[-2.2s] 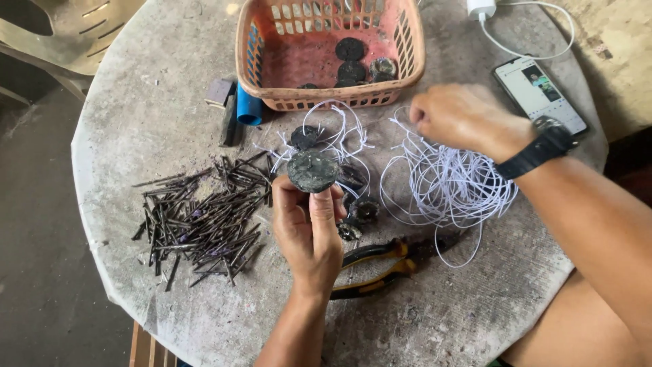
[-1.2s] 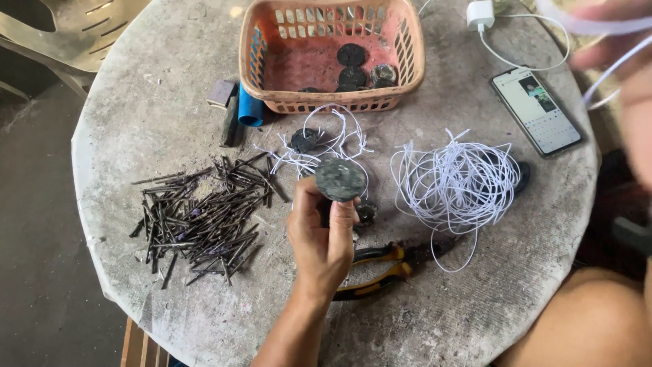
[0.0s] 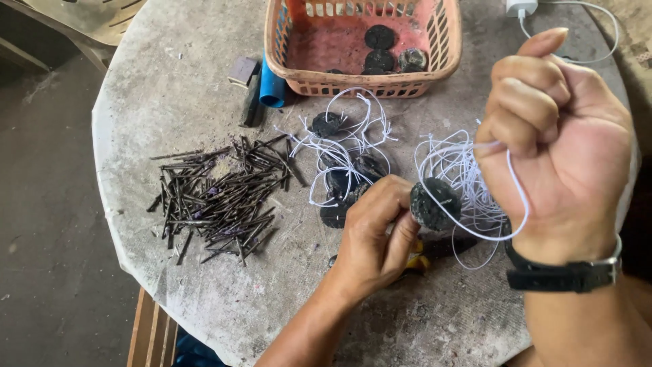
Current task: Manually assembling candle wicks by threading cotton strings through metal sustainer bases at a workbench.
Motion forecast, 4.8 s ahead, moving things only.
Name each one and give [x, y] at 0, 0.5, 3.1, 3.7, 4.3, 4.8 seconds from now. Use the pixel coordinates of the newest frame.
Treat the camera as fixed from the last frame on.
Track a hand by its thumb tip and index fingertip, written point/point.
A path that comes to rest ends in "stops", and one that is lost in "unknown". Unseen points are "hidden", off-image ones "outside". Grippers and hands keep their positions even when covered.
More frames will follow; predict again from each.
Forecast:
dark round disc with greyish rim: [435, 204] [417, 197] [487, 176] [442, 200] [446, 195] [447, 195]
knotted white string loop: [499, 209] [467, 157] [491, 181] [478, 182] [482, 178] [477, 180]
short thin dark stick: hidden hidden [230, 143] [433, 190] [426, 192] [434, 196]
thin metal threading hook: [440, 202] hidden [206, 110] [365, 183] [369, 185] [392, 207]
left hand: [415, 210]/[417, 219] [404, 207]/[411, 216] [227, 126]/[221, 135] [410, 180]/[401, 180] [413, 190]/[401, 190] [426, 201]/[408, 204]
right hand: [552, 67]/[560, 42] [556, 62]/[571, 36] [499, 170]/[483, 160] [461, 197]/[443, 191] [463, 195]/[442, 179] [474, 187]/[440, 170]

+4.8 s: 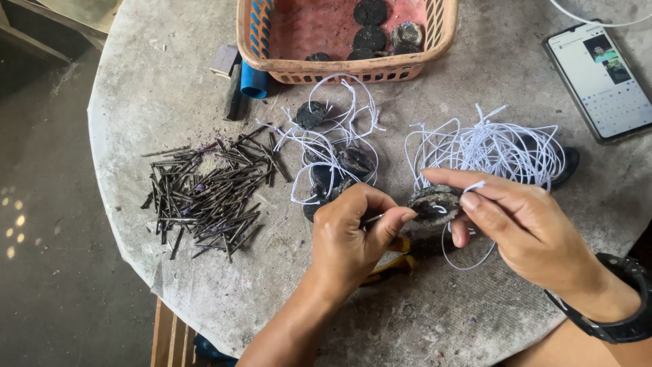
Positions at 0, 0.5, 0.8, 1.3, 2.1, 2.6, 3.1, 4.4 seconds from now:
dark round disc with greyish rim: [435, 205] [430, 200] [432, 200] [431, 197] [403, 295] [361, 208] hidden hidden
black round disc: [317, 57] [317, 57] [317, 57] [317, 57] [317, 57] [317, 57] [317, 57] [362, 96]
knotted white string loop: [471, 189] [467, 198] [468, 199] [464, 194] [446, 252] hidden hidden hidden
short thin dark stick: [420, 207] [424, 208] hidden hidden [399, 297] hidden hidden hidden
thin metal threading hook: [373, 218] [384, 225] [387, 225] [402, 226] [375, 230] [360, 232] hidden hidden
left hand: [410, 213]/[391, 215] [413, 212]/[391, 215] [415, 213]/[392, 216] [414, 213]/[401, 209] [371, 287]/[385, 285] [369, 237]/[342, 231] [385, 227]/[356, 227] [325, 194]/[321, 184]
right hand: [465, 199]/[430, 174] [449, 216]/[428, 176] [445, 216]/[426, 180] [439, 212]/[426, 190] [483, 166]/[439, 174] unknown

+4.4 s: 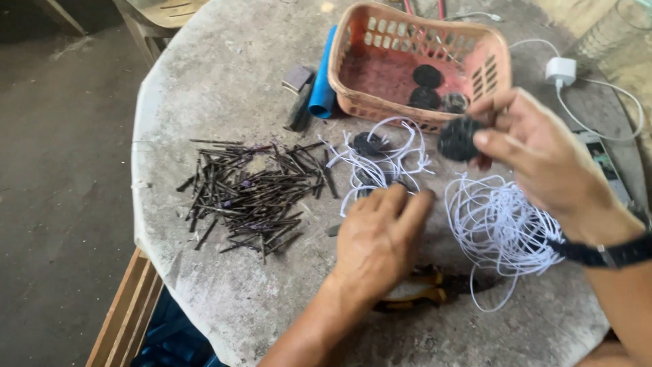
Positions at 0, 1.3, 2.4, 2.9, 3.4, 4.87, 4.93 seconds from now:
black round disc: [461, 140] [479, 228] [424, 193] [445, 208] [450, 209] [442, 208] [436, 204]
knotted white string loop: hidden hidden hidden hidden [553, 162] [479, 214] [481, 216]
thin metal threading hook: hidden [485, 226] [429, 185] [453, 201] [457, 200] hidden hidden
left hand: [421, 213]/[422, 203] [457, 243]/[456, 232] [421, 207]/[424, 208] [429, 218]/[434, 218] [434, 221]/[443, 218] [436, 222]/[434, 223] [432, 219]/[428, 220]
right hand: [477, 134]/[471, 122] [497, 255]/[496, 240] [543, 188]/[541, 180] unknown

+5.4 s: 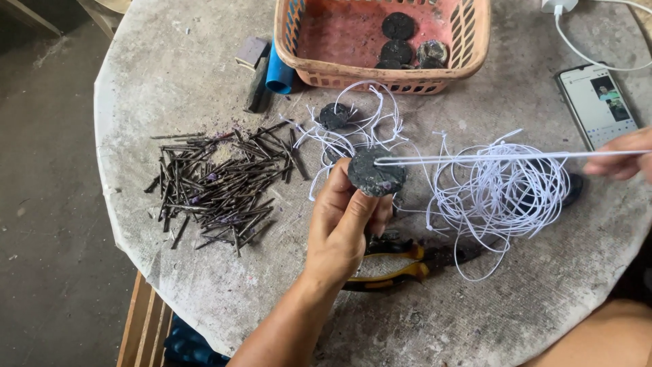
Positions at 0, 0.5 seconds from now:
black round disc: [377, 171] [436, 196]
knotted white string loop: [499, 157] [503, 206]
left hand: [372, 187]/[372, 188] [425, 205]/[427, 220]
right hand: [616, 158]/[601, 161] [601, 211]/[613, 208]

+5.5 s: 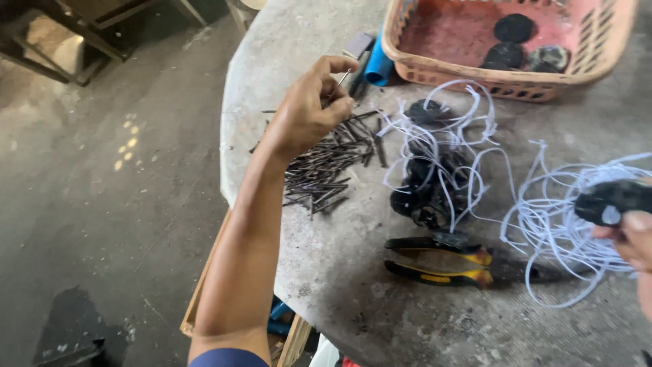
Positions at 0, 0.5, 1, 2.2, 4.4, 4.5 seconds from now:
black round disc: [614, 204] [572, 208] [585, 197] [578, 211] [412, 157] [351, 129]
knotted white string loop: [611, 215] [620, 214] [641, 211] [619, 225] [448, 151] [390, 131]
short thin dark stick: hidden [539, 191] [563, 196] [563, 224] hidden hidden
thin metal threading hook: [341, 81] [466, 165] [502, 194] [523, 222] hidden hidden
left hand: [348, 100]/[355, 68] [517, 182]/[515, 175] [541, 199]/[538, 189] [558, 225]/[527, 223] [402, 172]/[408, 164] [357, 142]/[351, 148]
right hand: [611, 215]/[586, 219] [585, 218]/[597, 192] [595, 215]/[603, 180] [603, 226]/[593, 200] [621, 237]/[621, 187] [614, 238]/[643, 162]

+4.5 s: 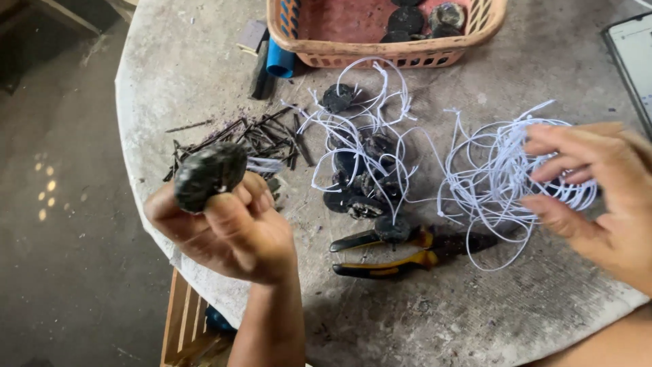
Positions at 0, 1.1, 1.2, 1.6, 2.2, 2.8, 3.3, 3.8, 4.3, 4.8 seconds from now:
black round disc: [397, 38] [397, 38] [397, 38] [386, 27] [436, 130] [422, 181] [379, 169] [347, 150] [356, 151] [394, 181]
thin metal threading hook: hidden hidden hidden hidden hidden hidden [393, 163] [354, 143] [364, 144] [407, 176]
left hand: [224, 190]/[218, 199] [284, 150]/[291, 143] [279, 144]/[286, 133] [285, 146]/[297, 135] [353, 165]/[358, 157] [391, 189]/[391, 189] [373, 178]/[374, 164] [342, 166]/[341, 148] [345, 165]/[347, 150] [381, 187]/[384, 177]
right hand: [526, 211]/[537, 129] [444, 11]/outside [421, 18]/[415, 5] [393, 23]/[392, 10] [464, 133]/[446, 111] [439, 184]/[424, 178] [555, 122]/[550, 86] [500, 122]/[495, 112] [442, 191]/[448, 164] [594, 121]/[559, 118]

